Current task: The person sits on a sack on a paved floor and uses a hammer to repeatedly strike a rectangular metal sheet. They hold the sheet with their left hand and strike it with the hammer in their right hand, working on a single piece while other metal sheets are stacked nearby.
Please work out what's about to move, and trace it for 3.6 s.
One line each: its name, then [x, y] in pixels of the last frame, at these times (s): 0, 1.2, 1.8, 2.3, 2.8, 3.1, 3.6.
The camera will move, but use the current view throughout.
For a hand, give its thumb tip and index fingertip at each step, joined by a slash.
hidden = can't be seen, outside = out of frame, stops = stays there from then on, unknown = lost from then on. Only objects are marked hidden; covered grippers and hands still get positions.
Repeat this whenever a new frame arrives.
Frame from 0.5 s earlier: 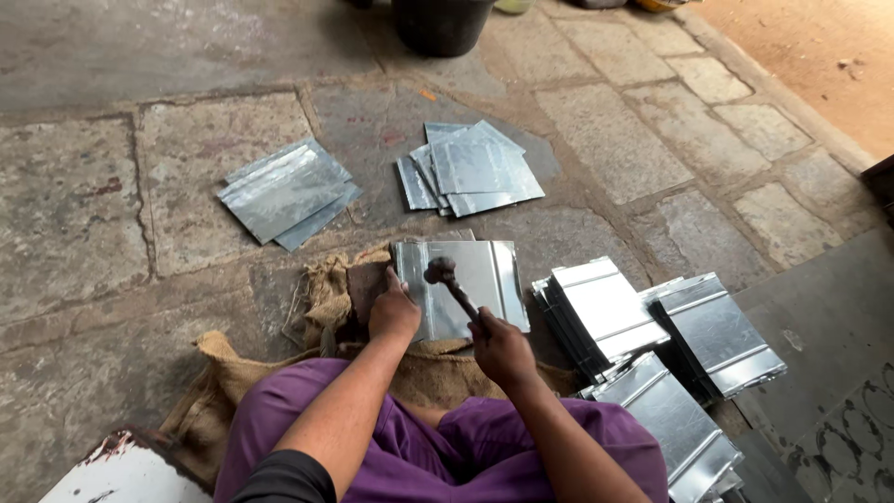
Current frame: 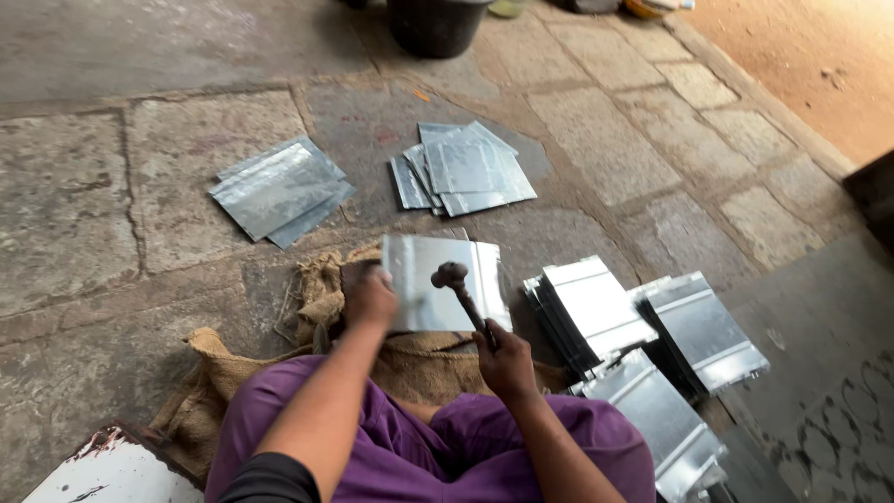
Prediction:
hammer: [461, 293] [718, 317] [671, 291] [665, 245] [511, 248] [729, 353] [682, 236]
ridged rectangular metal sheet: [441, 285] [375, 267] [377, 266] [381, 271] [379, 267] [379, 271] [378, 282]
left hand: [384, 275]/[380, 274] [346, 250]/[301, 248] [347, 250]/[302, 245] [351, 251]/[307, 245] [350, 247]/[315, 247] [353, 251]/[309, 248] [347, 253]/[308, 248]
right hand: [477, 333]/[484, 319] [571, 292]/[577, 273] [561, 303]/[572, 283] [591, 297]/[595, 276] [518, 301]/[522, 292] [573, 301]/[580, 280] [607, 296]/[592, 288]

